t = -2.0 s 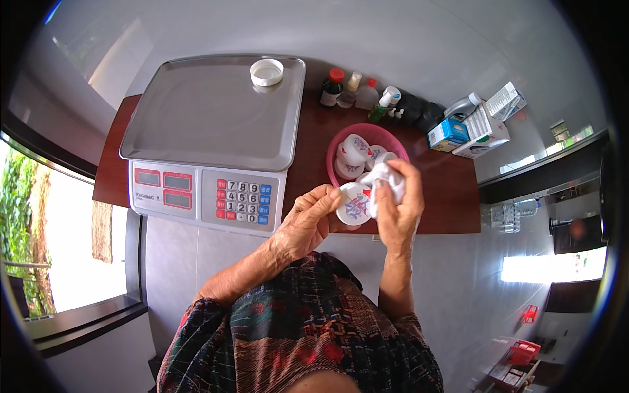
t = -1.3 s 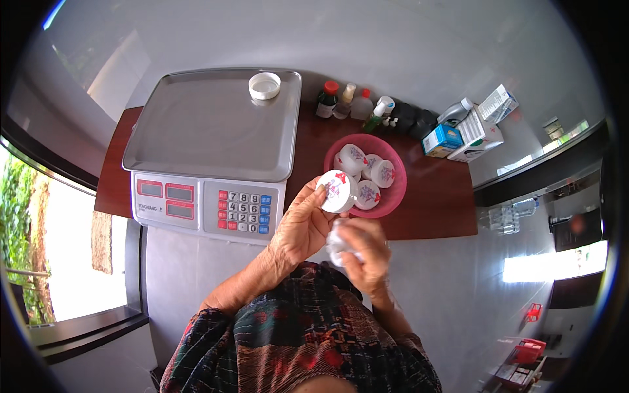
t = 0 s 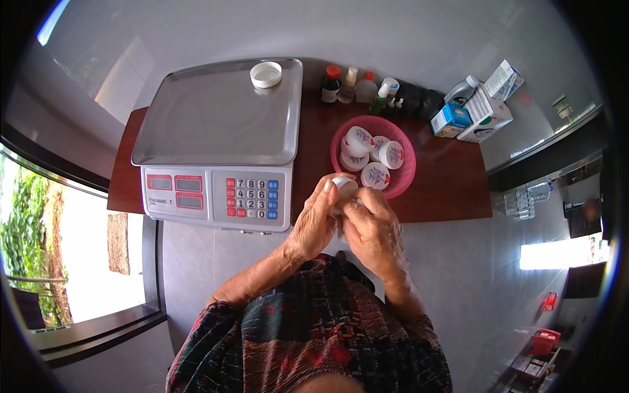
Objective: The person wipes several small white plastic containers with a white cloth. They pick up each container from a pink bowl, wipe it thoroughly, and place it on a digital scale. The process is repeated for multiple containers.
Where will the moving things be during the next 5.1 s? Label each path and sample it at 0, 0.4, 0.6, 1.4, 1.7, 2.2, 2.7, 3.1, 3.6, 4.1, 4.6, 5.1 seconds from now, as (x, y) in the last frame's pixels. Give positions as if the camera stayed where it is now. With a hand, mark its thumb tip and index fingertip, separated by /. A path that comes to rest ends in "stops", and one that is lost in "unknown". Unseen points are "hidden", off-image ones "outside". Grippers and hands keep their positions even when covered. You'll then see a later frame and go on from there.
white cloth: (340, 222) (356, 195) (344, 220) (346, 194) (340, 204) (349, 207) (348, 218) (355, 193) (360, 194) (365, 191) (356, 215) (349, 227)
white printed plastic container lid: (343, 191) (339, 188) (338, 192) (331, 194) (331, 186) (341, 189) (338, 187) (342, 186) (343, 191) (336, 186) (332, 186) (327, 190)
left hand: (324, 182)/(351, 179) (317, 182)/(349, 175) (314, 182)/(348, 179) (314, 181)/(342, 172) (318, 180)/(340, 169) (330, 183)/(351, 175) (330, 183)/(346, 170) (339, 193)/(353, 172) (358, 215)/(348, 163) (323, 176)/(339, 161) (314, 167)/(337, 158) (309, 174)/(330, 165)
right hand: (346, 215)/(344, 203) (340, 203)/(338, 186) (338, 222)/(329, 209) (347, 199)/(354, 182) (337, 220)/(335, 183) (346, 214)/(343, 193) (342, 215)/(341, 196) (362, 205)/(358, 181) (373, 210)/(364, 185) (360, 192)/(362, 170) (357, 224)/(356, 199) (350, 233)/(345, 214)

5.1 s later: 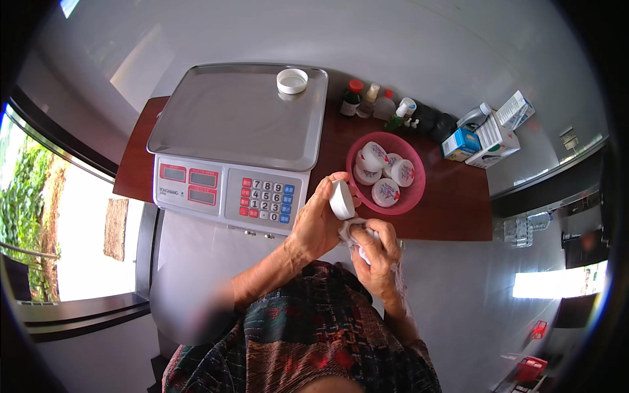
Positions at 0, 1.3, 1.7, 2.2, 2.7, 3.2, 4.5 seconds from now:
white cloth: (358, 237) (365, 223) (361, 223) (356, 223) (363, 228) (392, 223) (397, 181)
white printed plastic container lid: (342, 199) (278, 68) (298, 76) (299, 78) (297, 79) (292, 74) (292, 74)
white printed plastic container lid: (374, 155) (374, 155) (374, 155) (374, 155) (374, 155) (378, 156) (386, 172)
left hand: (326, 182)/(346, 176) (291, 91)/(280, 61) (302, 95)/(301, 65) (302, 93)/(306, 66) (301, 93)/(303, 67) (362, 162)/(375, 142) (385, 167)/(399, 165)
right hand: (358, 243)/(357, 224) (367, 231)/(371, 212) (362, 231)/(367, 211) (358, 231)/(362, 213) (363, 236)/(367, 218) (390, 231)/(396, 213) (393, 199)/(399, 183)

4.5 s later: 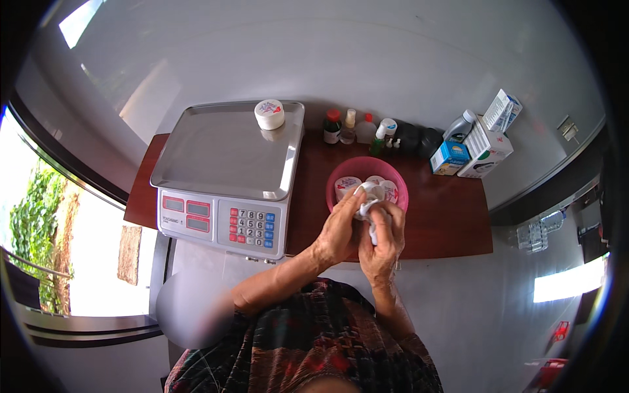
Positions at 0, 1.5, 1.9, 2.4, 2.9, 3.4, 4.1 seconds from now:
white cloth: (371, 203) (369, 230) (352, 250) (344, 246) (352, 255) (362, 251) (370, 245)
white printed plastic container lid: (365, 196) (353, 219) (351, 217) (346, 218) (348, 222) (344, 231) (349, 247)
left hand: (359, 191)/(375, 188) (334, 203)/(362, 198) (333, 207)/(358, 198) (326, 211)/(353, 203) (338, 225)/(355, 208) (347, 253)/(346, 205) (357, 278)/(355, 211)
right hand: (370, 221)/(371, 205) (363, 236)/(358, 220) (350, 243)/(346, 227) (339, 245)/(334, 229) (349, 246)/(341, 229) (359, 251)/(359, 233) (371, 246)/(370, 231)

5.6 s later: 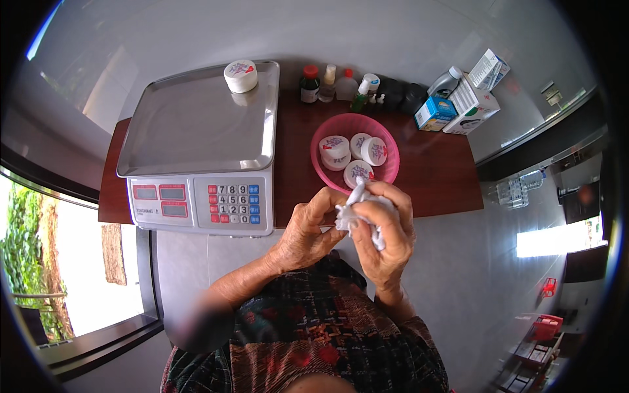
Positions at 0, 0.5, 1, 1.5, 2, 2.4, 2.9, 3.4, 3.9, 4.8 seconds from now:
white cloth: (362, 209) (364, 212) (359, 210) (369, 197) (373, 202) (370, 203) (379, 211) (403, 210) (393, 208) (348, 204)
white printed plastic container lid: (346, 213) (346, 216) (346, 212) (344, 195) (349, 200) (347, 200) (353, 207) (338, 197) (350, 216) (341, 207)
left hand: (349, 227)/(346, 207) (347, 227)/(345, 208) (345, 223)/(343, 207) (341, 205)/(339, 187) (349, 207)/(350, 186) (351, 220)/(351, 196) (354, 237)/(355, 204) (341, 226)/(337, 205) (350, 242)/(346, 219) (346, 226)/(344, 210)
right hand: (356, 216)/(362, 203) (357, 213)/(368, 196) (357, 207)/(368, 193) (362, 197)/(373, 171) (371, 193)/(376, 178) (354, 205)/(368, 179) (393, 183)/(373, 180) (430, 184)/(410, 190) (412, 188)/(395, 177) (348, 211)/(343, 191)

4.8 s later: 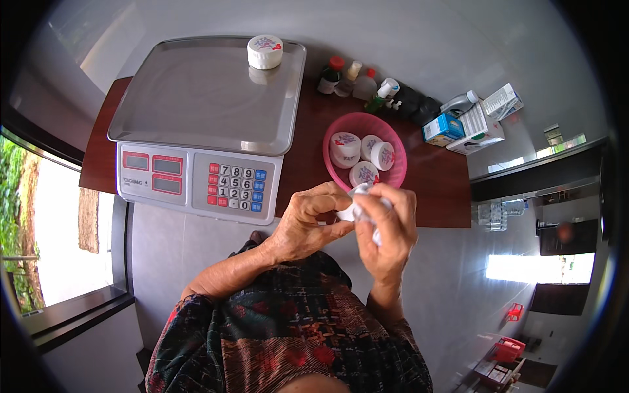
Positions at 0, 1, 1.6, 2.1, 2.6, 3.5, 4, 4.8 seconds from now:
white cloth: (363, 206) (364, 194) (386, 213) (362, 198) (341, 199) (383, 185) (385, 206) (359, 197)
white printed plastic container lid: (352, 208) (351, 184) (367, 194) (355, 198) (341, 201) (362, 188) (363, 191) (353, 198)
left hand: (353, 228)/(354, 211) (344, 192)/(350, 184) (364, 212)/(368, 187) (358, 213)/(357, 194) (355, 216)/(350, 200) (349, 188)/(363, 180) (351, 183)/(359, 166) (347, 187)/(365, 181)
right hand: (360, 214)/(362, 193) (348, 217)/(353, 202) (397, 193)/(394, 183) (350, 209)/(355, 194) (339, 213)/(340, 198) (380, 200)/(385, 181) (397, 196)/(395, 183) (365, 200)/(369, 187)

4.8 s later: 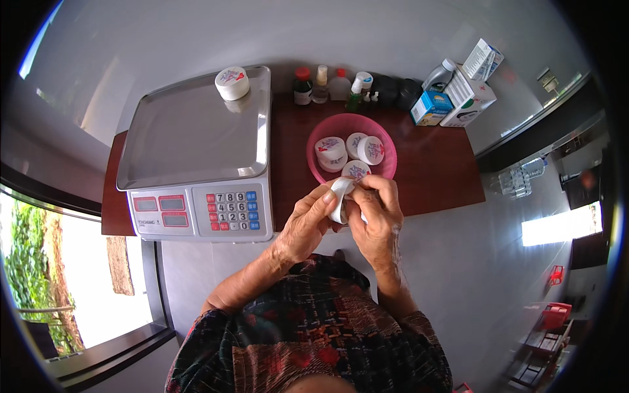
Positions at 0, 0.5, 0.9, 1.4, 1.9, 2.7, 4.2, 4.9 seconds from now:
white cloth: (346, 196) (364, 214) (368, 239) (364, 232) (367, 235) (360, 227) (398, 227) (395, 223)
white printed plastic container lid: (340, 199) (350, 201) (346, 203) (346, 204) (318, 189) (206, 99) (203, 90) (203, 90)
white printed plastic container lid: (330, 149) (330, 149) (330, 149) (330, 149) (330, 149) (330, 149) (337, 147) (340, 133)
left hand: (329, 190)/(351, 180) (341, 199)/(354, 183) (339, 206)/(348, 183) (351, 225)/(345, 173) (331, 214)/(317, 157) (218, 105)/(200, 88) (337, 161)/(339, 132) (333, 138)/(338, 123)
right hand: (354, 199)/(352, 185) (363, 200)/(364, 188) (358, 226)/(354, 217) (353, 207)/(351, 196) (374, 235)/(362, 220) (366, 223)/(359, 212) (400, 220)/(397, 211) (398, 214)/(395, 205)

